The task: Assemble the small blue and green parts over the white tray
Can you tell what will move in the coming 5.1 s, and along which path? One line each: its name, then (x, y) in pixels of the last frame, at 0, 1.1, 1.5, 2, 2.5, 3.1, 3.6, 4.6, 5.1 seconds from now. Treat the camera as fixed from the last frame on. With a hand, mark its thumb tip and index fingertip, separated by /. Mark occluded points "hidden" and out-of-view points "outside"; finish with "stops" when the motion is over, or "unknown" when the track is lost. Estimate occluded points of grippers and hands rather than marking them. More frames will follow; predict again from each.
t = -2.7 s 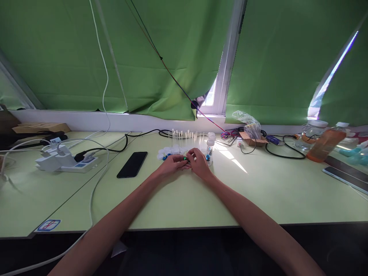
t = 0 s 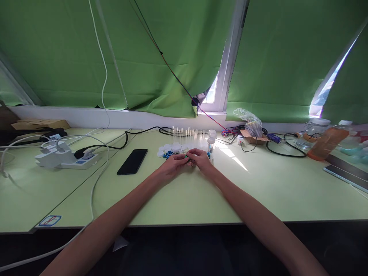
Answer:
small green part: (186, 156) (186, 155) (183, 153) (179, 149) stops
left hand: (190, 159)/(192, 158) (189, 158)/(191, 157) (187, 154)/(188, 155) (182, 151)/(183, 151) stops
right hand: (186, 153)/(189, 154) (187, 152)/(188, 154) (190, 151)/(187, 151) (188, 158)/(185, 156) (180, 165)/(179, 163) (184, 162)/(183, 160) (183, 163)/(180, 161) (183, 163)/(181, 162) (179, 164)/(179, 163)

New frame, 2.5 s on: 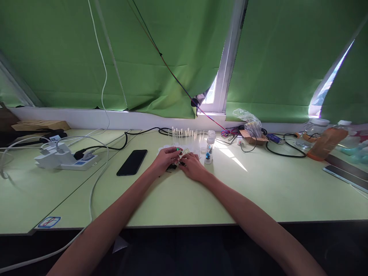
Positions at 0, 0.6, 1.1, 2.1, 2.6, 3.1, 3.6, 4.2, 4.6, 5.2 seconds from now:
right hand: (180, 166)/(178, 164) (184, 163)/(182, 161) (183, 164)/(180, 162) (182, 163)/(180, 163) (179, 165)/(179, 163) (185, 164)/(182, 165) (183, 163)/(180, 162) (183, 162)/(180, 162) (182, 163)/(181, 162) (188, 154)/(185, 156)

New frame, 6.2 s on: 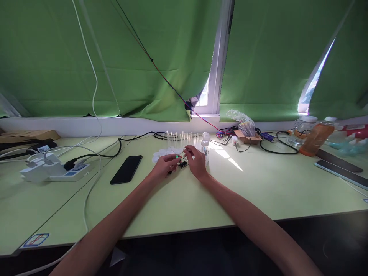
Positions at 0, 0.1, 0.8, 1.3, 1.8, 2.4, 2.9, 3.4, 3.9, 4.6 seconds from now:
right hand: (186, 151)/(184, 150) (186, 151)/(183, 150) (184, 153)/(182, 151) (184, 153)/(182, 151) (184, 154)/(182, 151) (184, 153)/(183, 153) (185, 153)/(183, 156) stops

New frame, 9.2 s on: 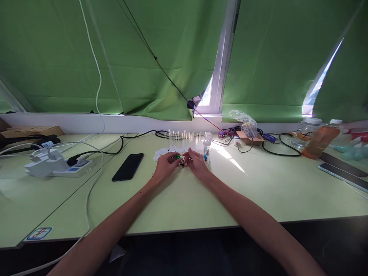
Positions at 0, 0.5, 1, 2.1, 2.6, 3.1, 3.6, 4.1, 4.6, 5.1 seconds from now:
left hand: (183, 159)/(182, 156) (184, 158)/(182, 156) (184, 157)/(184, 157) (183, 159)/(184, 157) (184, 159)/(184, 162) (185, 160)/(184, 164) (186, 160)/(184, 166) (186, 161)/(185, 165) stops
right hand: (189, 148)/(184, 156) (188, 149)/(185, 155) (188, 148)/(184, 155) (185, 152)/(181, 153) (185, 153)/(181, 154) (184, 154)/(182, 154) (183, 153)/(183, 155) (181, 154)/(184, 157) (184, 150)/(186, 159) (187, 149)/(184, 157)

